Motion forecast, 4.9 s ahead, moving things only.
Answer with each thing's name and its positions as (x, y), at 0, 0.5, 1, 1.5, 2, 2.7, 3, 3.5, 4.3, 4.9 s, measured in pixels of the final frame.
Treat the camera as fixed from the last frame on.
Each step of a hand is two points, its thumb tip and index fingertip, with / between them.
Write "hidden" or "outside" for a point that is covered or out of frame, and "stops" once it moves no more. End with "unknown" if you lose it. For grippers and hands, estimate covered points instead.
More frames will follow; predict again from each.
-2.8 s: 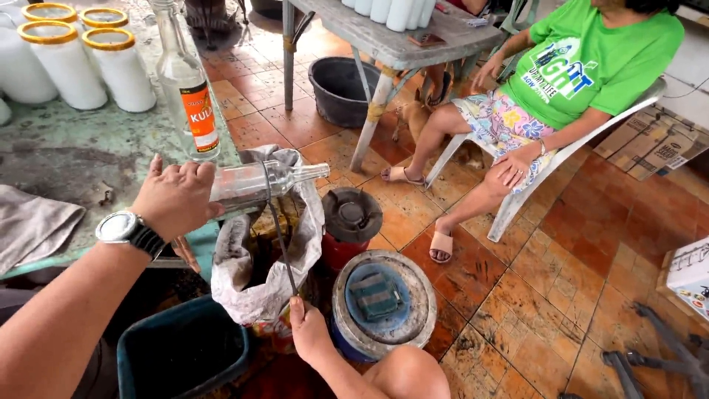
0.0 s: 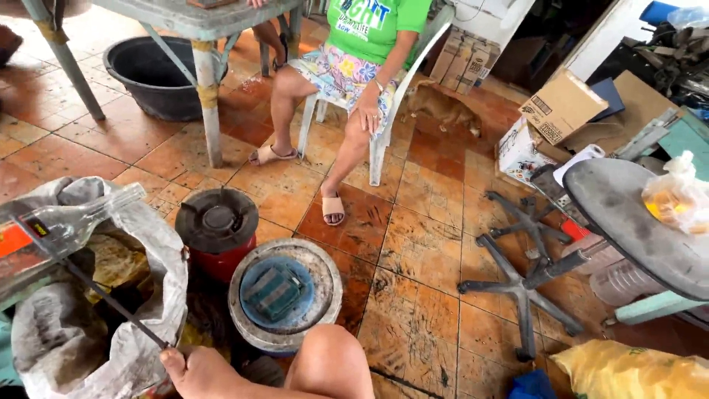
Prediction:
clear glass bottle with orange label: hidden hidden (6, 255) (17, 242) (17, 244) (23, 243) (18, 246) (22, 245) (21, 246) (15, 246)
metal rod with looped end: (94, 286) (95, 290) (136, 309) (119, 283) (121, 284) (121, 282) stops
right hand: (161, 348)/(175, 375) (160, 346)/(185, 382) (174, 347)/(190, 376) (167, 340)/(187, 366) stops

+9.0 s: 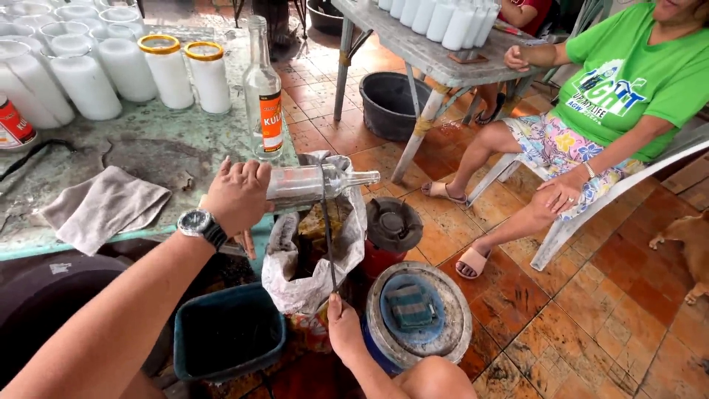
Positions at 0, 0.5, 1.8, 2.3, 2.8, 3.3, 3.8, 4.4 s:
left hand: (275, 207)/(269, 170) (273, 204)/(268, 167) (273, 206)/(269, 167) (285, 204)/(272, 184) (286, 199)/(281, 171) (285, 195)/(278, 166) (286, 203)/(281, 166) (285, 201)/(281, 170)

